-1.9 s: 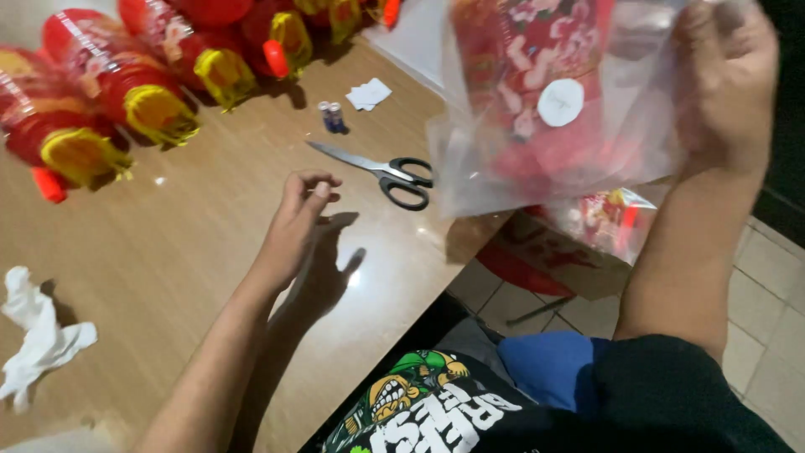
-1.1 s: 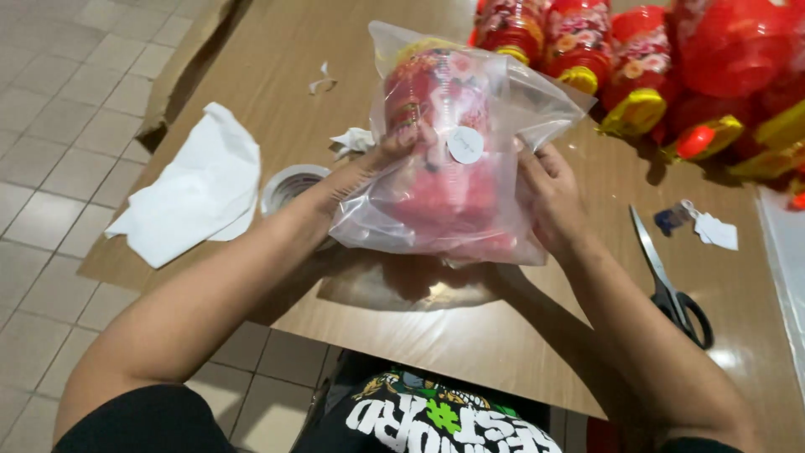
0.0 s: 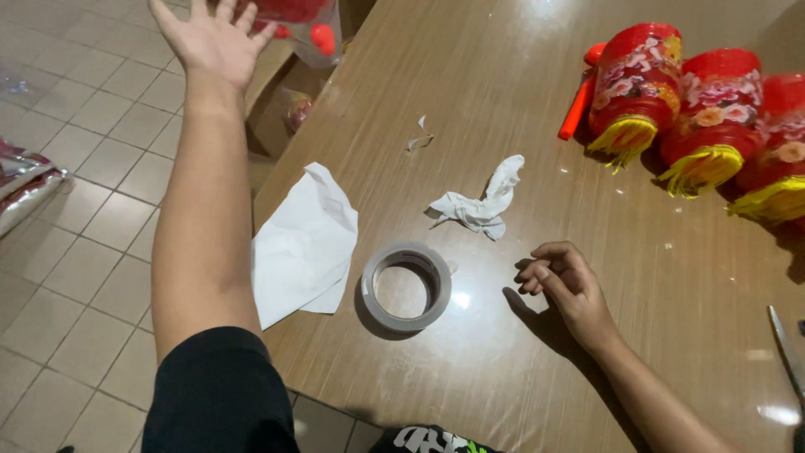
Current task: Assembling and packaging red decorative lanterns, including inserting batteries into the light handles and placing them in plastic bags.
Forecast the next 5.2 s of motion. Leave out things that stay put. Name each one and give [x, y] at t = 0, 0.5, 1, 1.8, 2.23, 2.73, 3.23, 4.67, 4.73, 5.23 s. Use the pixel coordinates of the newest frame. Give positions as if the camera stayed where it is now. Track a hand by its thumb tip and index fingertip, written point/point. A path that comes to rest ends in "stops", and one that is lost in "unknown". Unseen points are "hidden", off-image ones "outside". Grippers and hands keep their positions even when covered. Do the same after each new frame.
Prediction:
red lantern in clear plastic bag: outside outside outside outside outside outside hidden [294, 158] [262, 149] [240, 27]
left hand: outside outside [706, 284]/[756, 303] [710, 344]/[719, 358] [703, 339]/[718, 359] [687, 328]/[704, 353] [751, 416]/[759, 445] [180, 218]/[270, 151] [170, 206]/[260, 142] [146, 29]/outside
right hand: [541, 267]/[535, 257] [590, 318]/[585, 309] outside outside outside outside unknown

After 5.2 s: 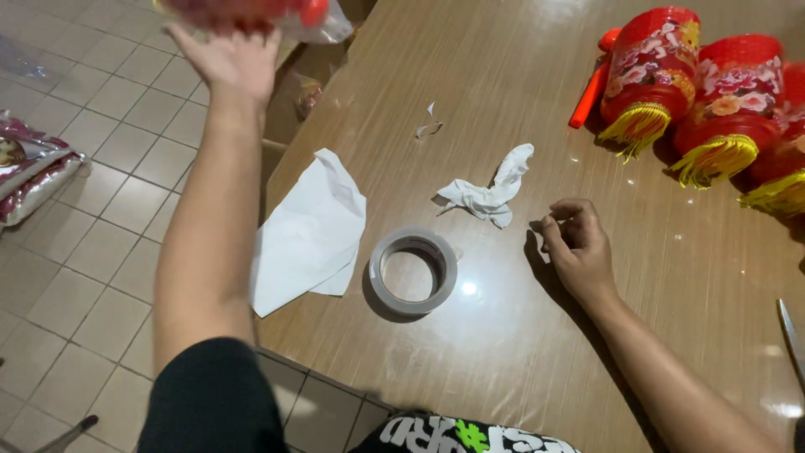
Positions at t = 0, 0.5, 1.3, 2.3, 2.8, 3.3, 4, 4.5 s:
red lantern in clear plastic bag: outside outside outside outside outside outside [684, 318] [305, 92]
right hand: [548, 220]/[554, 213] [552, 222]/[557, 218] outside outside outside outside outside [598, 215]/[564, 205]

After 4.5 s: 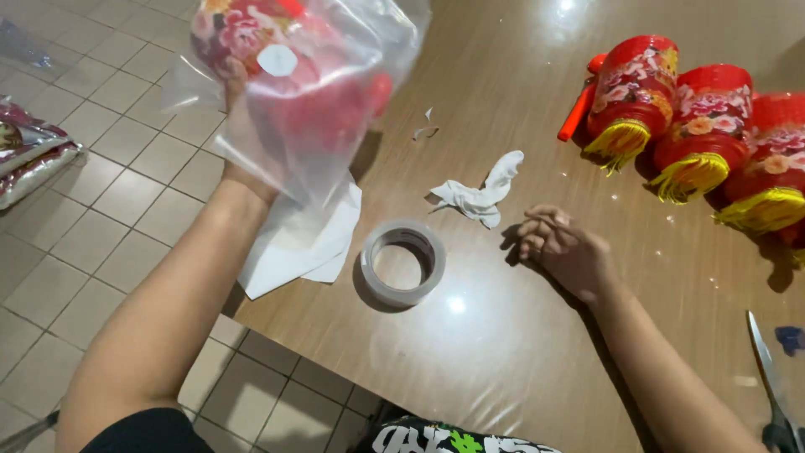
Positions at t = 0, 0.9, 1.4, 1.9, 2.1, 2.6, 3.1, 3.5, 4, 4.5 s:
left hand: [251, 56]/[308, 47] [426, 65]/[442, 83] [719, 356]/[705, 354] [762, 445]/[769, 428] [759, 444]/[765, 429] [750, 452]/[748, 437] outside/[747, 439] outside/[750, 437] [750, 441]/[755, 436] outside
right hand: [567, 217]/[538, 208] [557, 241]/[541, 238] [774, 431]/[775, 407] outside outside outside outside outside outside outside

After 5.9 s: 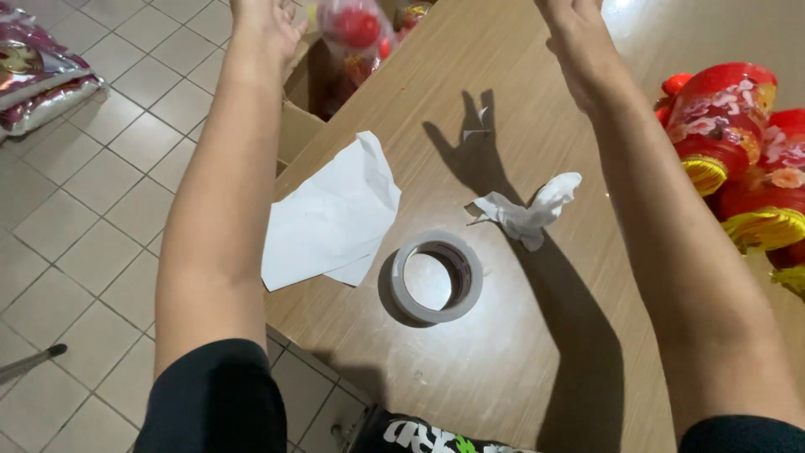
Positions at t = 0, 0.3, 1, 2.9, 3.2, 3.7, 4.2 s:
red floral lantern with handle: hidden hidden hidden hidden [702, 409] [674, 346] [727, 402]
right hand: outside [623, 89]/[630, 70] outside unknown

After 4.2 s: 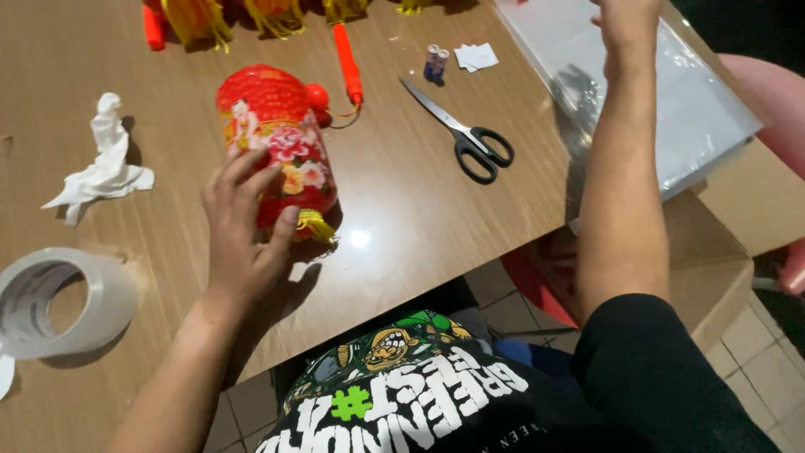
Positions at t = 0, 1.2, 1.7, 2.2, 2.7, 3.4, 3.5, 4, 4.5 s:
red floral lantern with handle: [277, 145] [279, 162] [243, 180] [257, 143] stops
crumpled white tissue: [104, 164] [104, 164] [107, 181] [112, 158] [117, 143] outside outside outside outside
left hand: [300, 213]/[285, 168] [274, 271]/[272, 223] [271, 291]/[278, 253] [319, 443]/[350, 378] outside [192, 362]/[199, 363] [176, 363]/[194, 362] [158, 361]/[178, 360] [143, 369]/[168, 363]
right hand: [607, 0]/outside [88, 85]/[125, 99] [97, 180]/[71, 152] [146, 184]/[127, 175] [145, 181]/[131, 164] [2, 145]/outside [0, 160]/outside outside outside

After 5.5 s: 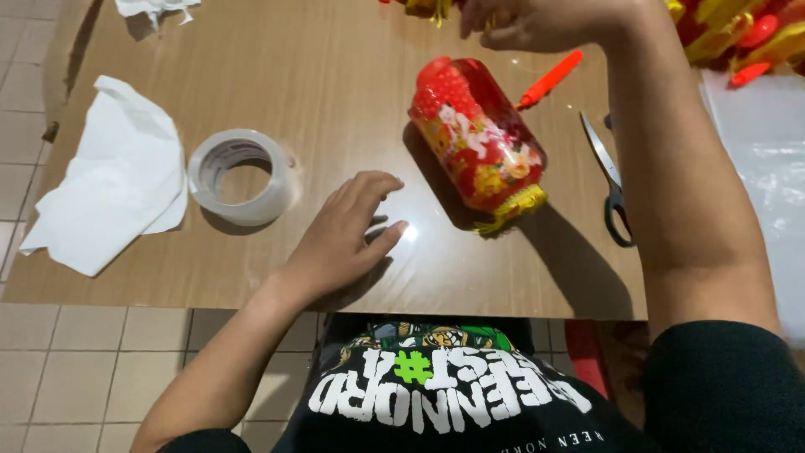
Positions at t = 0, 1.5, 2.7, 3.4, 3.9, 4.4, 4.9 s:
red floral lantern with handle: [478, 136] [421, 50] [448, 50] stops
left hand: [406, 231]/[405, 194] [390, 102]/[382, 50] [478, 189]/[474, 161] [469, 156]/[459, 171] [471, 155]/[449, 158] [468, 153]/[447, 148] [457, 136]/[441, 138]
right hand: [474, 37]/[466, 20] [503, 234]/[498, 233] [510, 167]/[513, 183] [491, 180]/[506, 160] [501, 175]/[503, 151] [510, 163]/[516, 143] [516, 149]/[526, 128]

